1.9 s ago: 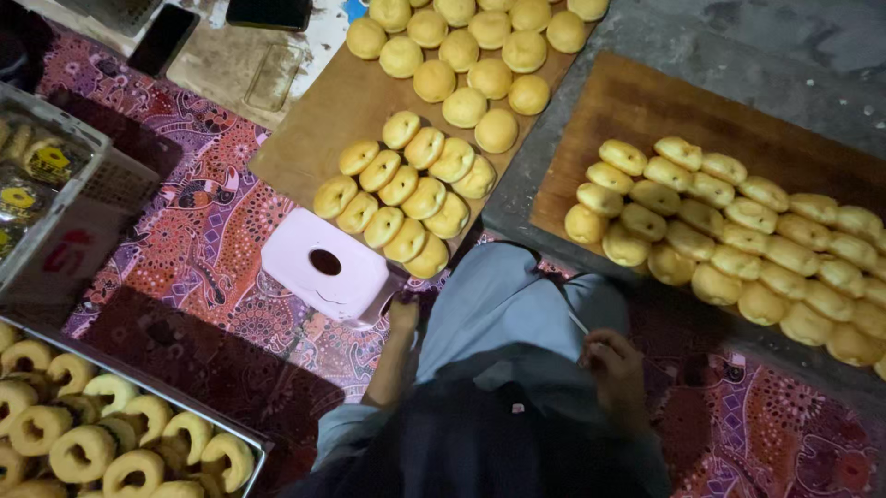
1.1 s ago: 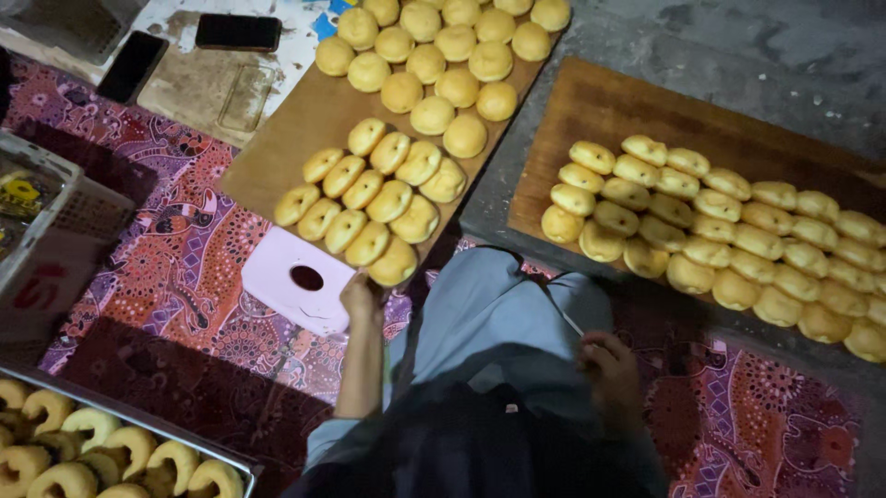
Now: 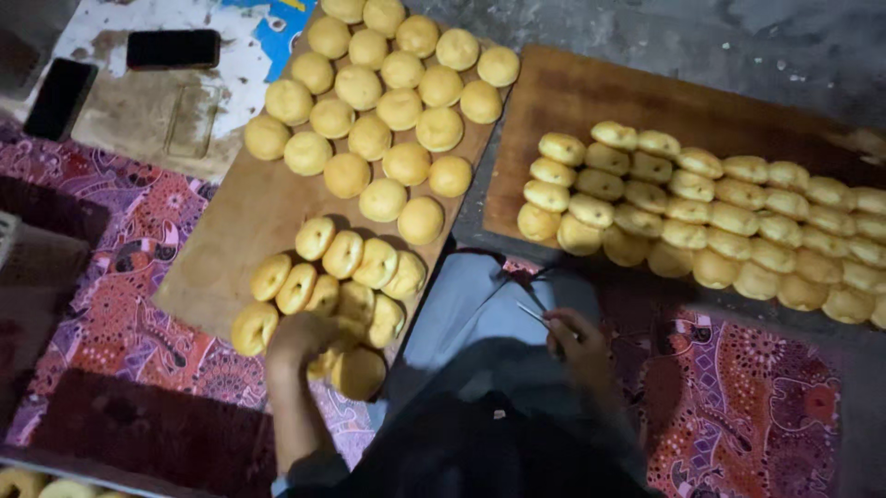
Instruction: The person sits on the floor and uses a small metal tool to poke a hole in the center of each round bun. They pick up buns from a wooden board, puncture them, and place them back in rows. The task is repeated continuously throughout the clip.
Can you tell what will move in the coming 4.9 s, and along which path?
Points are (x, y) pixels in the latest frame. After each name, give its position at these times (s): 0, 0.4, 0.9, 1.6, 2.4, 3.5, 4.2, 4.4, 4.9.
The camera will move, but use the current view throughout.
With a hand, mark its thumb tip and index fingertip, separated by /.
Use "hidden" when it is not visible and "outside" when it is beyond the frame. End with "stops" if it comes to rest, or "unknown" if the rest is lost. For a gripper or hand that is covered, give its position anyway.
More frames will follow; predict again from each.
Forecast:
small metal tool: (536, 317) (497, 303) (500, 357) (413, 344) (315, 360) (334, 342) (429, 325) (462, 319) (520, 344)
golden bun with hole: (253, 328) (253, 328) (253, 328) (253, 328) (253, 328) (199, 357) (230, 341) (238, 338) (253, 351)
left hand: (345, 329)/(331, 343) (365, 393)/(346, 402) (326, 376)/(275, 399) (267, 361)/(245, 373) (279, 372)/(271, 374) (258, 355)/(230, 346) (255, 354)/(212, 334) (245, 345)/(225, 328) (372, 261)/(361, 256)
right hand: (555, 323)/(547, 320) (515, 303)/(506, 303) (519, 359)/(510, 359) (413, 405)/(411, 375) (324, 423)/(319, 380) (330, 389)/(337, 365) (417, 360)/(422, 348) (451, 349)/(457, 340) (532, 351)/(529, 348)

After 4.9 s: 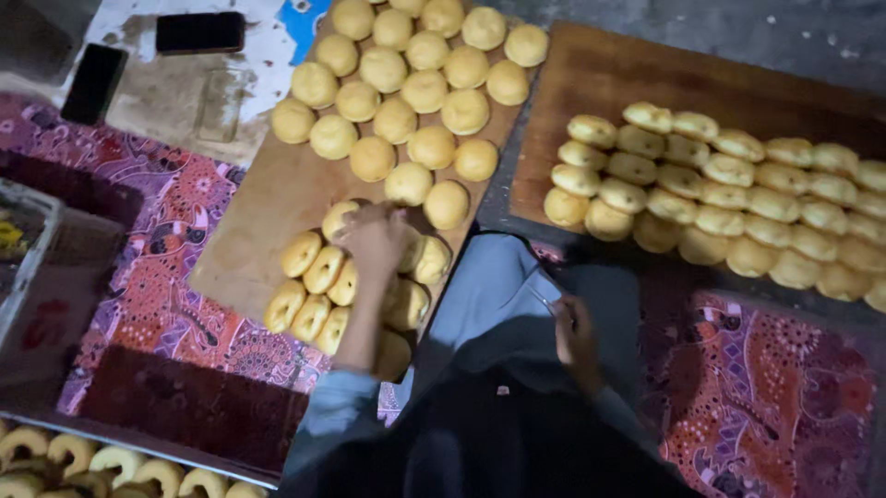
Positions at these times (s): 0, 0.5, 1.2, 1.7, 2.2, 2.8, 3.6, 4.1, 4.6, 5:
small metal tool: (548, 303) (547, 279) (539, 302) (551, 294) (573, 274) (599, 250) (519, 294) (549, 286) (532, 262) (570, 243)
round golden bun: (446, 205) (480, 230) (503, 291) (514, 288) (513, 270) (452, 213) stops
round golden bun: (408, 184) (408, 184) (408, 184) (408, 184) (408, 184) (421, 175) (486, 272) (516, 281) (504, 263) (427, 199)
left hand: (402, 217)/(390, 213) (477, 229)/(459, 213) (510, 271)/(511, 260) (505, 264)/(513, 263) (531, 291)/(512, 246) (426, 171)/(385, 174) (490, 252)/(490, 235) (503, 257)/(509, 245) (519, 297)/(498, 241) (428, 228)/(430, 180)
right hand: (560, 309)/(557, 307) (560, 286)/(555, 286) (535, 287)/(537, 295) (546, 271)/(548, 285) (530, 246)/(537, 262) (623, 230)/(618, 241) (522, 278)/(529, 287) (548, 262)/(548, 272) (516, 239)/(524, 254) (595, 224)/(593, 238)

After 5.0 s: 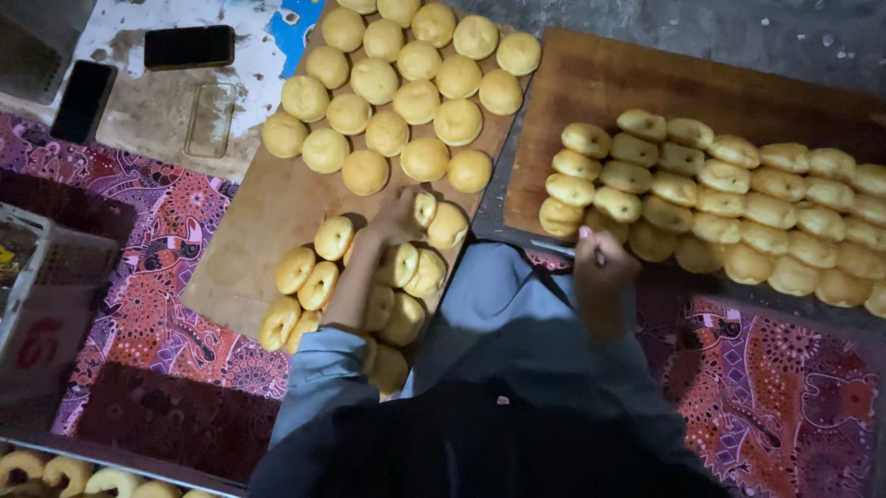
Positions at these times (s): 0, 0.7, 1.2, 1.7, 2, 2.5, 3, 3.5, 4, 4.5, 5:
small metal tool: (563, 252) (523, 243) (529, 301) (553, 309) (536, 304) (486, 267) (570, 244) (531, 265) (493, 317) (532, 328) (518, 300)
round golden bun: (364, 172) (418, 200) (490, 287) (514, 304) (503, 314) (449, 259) (376, 207) stops
round golden bun: (325, 149) (325, 149) (325, 149) (325, 149) (325, 149) (325, 149) (325, 149) (367, 157) (443, 299) (494, 330) (487, 312)
left hand: (422, 238)/(423, 191) (399, 197)/(396, 183) (492, 263)/(492, 251) (507, 276)/(511, 266) (499, 279)/(507, 271) (457, 286)/(453, 237) (373, 178)/(375, 173) (362, 155)/(334, 148) (423, 279)/(432, 254) (490, 297)/(498, 285) (472, 279)/(484, 276)
right hand: (587, 233)/(586, 246) (529, 247)/(533, 243) (513, 283)/(520, 289) (545, 284)/(546, 291) (521, 281)/(525, 296) (499, 251)/(504, 257) (598, 230)/(594, 230) (546, 254)/(546, 255) (504, 311)/(510, 317) (528, 303)/(533, 313) (502, 281)/(506, 293)

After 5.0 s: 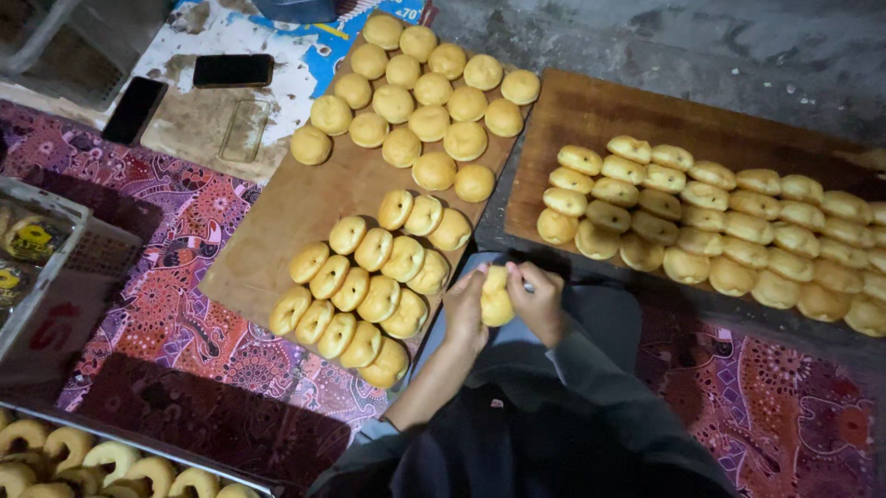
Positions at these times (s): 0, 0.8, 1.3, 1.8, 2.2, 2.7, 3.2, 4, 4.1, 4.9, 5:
small metal tool: (525, 285) (548, 227) (554, 243) (531, 245) (542, 293) (548, 292) (526, 272) (581, 259) (591, 267) (565, 252) (555, 251)
round golden bun: (496, 296) (381, 195) stops
round golden bun: (310, 144) (310, 144) (312, 139) (466, 225) (507, 294) (516, 297) (501, 286) (358, 188) (356, 184) (349, 187) (349, 187)
round golden bun: (473, 183) (473, 183) (473, 183) (473, 183) (473, 183) (473, 183) (473, 183) (473, 183) (473, 183) (509, 220) (502, 239)
left hand: (482, 268)/(493, 267) (386, 219)/(383, 180) (327, 141)/(298, 143) (447, 218)/(459, 202) (511, 275)/(514, 257) (515, 270)/(518, 262) (502, 262)/(503, 253) (367, 199)/(360, 167) (365, 185)/(358, 158) (498, 204)/(503, 196) (487, 214)/(500, 212)
right hand: (510, 266)/(514, 279) (566, 211)/(565, 226) (571, 227)/(570, 235) (545, 240)/(546, 248) (535, 281)/(542, 289) (541, 269)/(544, 282) (513, 252)/(520, 265) (598, 239)/(597, 247) (607, 249)/(607, 259) (574, 259)/(570, 254) (564, 256)/(562, 249)

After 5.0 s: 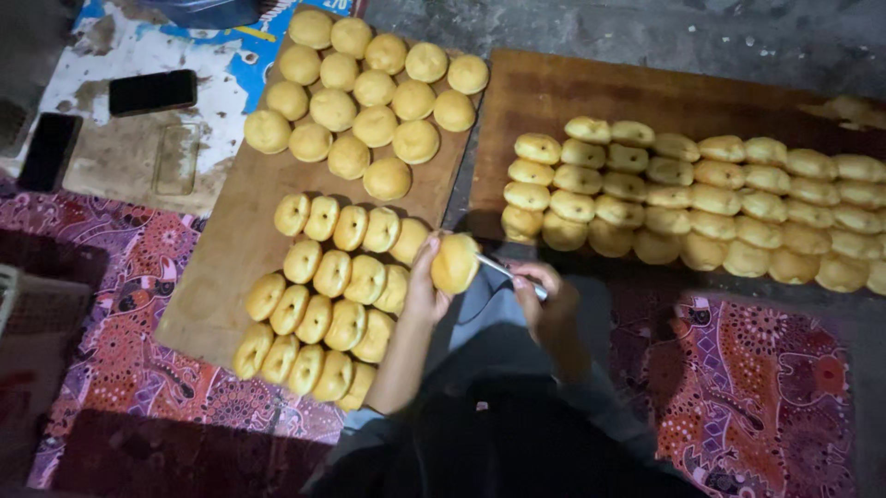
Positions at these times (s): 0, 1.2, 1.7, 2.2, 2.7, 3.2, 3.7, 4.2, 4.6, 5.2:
small metal tool: (508, 275) (504, 316) (517, 281) (603, 279) (525, 267) (517, 317) (537, 323) (518, 329) (521, 335) (516, 315)
round golden bun: (454, 263) (475, 322) (479, 271) (422, 208) stops
round golden bun: (386, 178) (386, 178) (386, 178) (392, 179) (421, 184) (453, 263) (462, 287) (465, 314) (480, 341) (480, 328)
left hand: (435, 239)/(449, 233) (462, 295)/(471, 296) (482, 297)/(485, 240) (430, 187)/(415, 172) (414, 187)/(386, 171) (439, 262)/(436, 231) (436, 288)/(435, 256) (467, 297)/(466, 274) (487, 299)/(495, 294) (480, 292)/(487, 283)
right hand: (517, 280)/(515, 272) (491, 297)/(499, 313) (533, 269)/(534, 268) (625, 266)/(622, 275) (533, 270)/(535, 266) (524, 317)/(530, 316) (551, 318)/(555, 321) (529, 320)/(533, 331) (517, 307)/(519, 323) (501, 292)/(507, 311)

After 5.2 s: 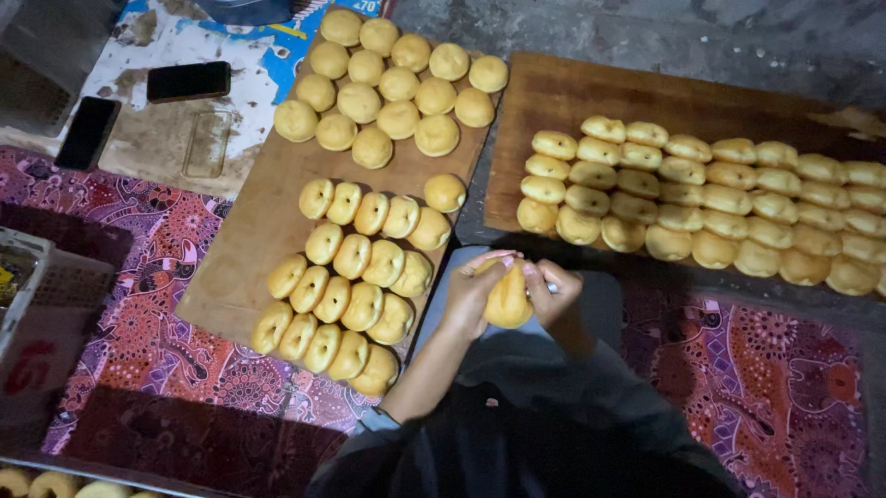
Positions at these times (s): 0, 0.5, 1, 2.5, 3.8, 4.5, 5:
small metal tool: (543, 286) (529, 254) (579, 235) (527, 293) (522, 255) (553, 229) (518, 224)
round golden bun: (508, 295) (503, 261) (439, 182) (426, 178) stops
round golden bun: (372, 147) (372, 147) (372, 147) (481, 280) (496, 262) (400, 186) hidden
round golden bun: (336, 131) (336, 131) (336, 131) (336, 131) (336, 131) (336, 131) (409, 159)
left hand: (509, 262)/(515, 256) (510, 293)/(507, 232) (433, 200)/(439, 166) (490, 256)/(496, 242) (507, 289)/(494, 236) (367, 150)/(357, 157) (405, 167)/(397, 149)
right hand: (529, 264)/(534, 284) (534, 233)/(538, 246) (601, 214)/(597, 234) (518, 274)/(522, 279) (510, 232)/(514, 244) (573, 211)/(568, 216) (528, 222)/(530, 219)

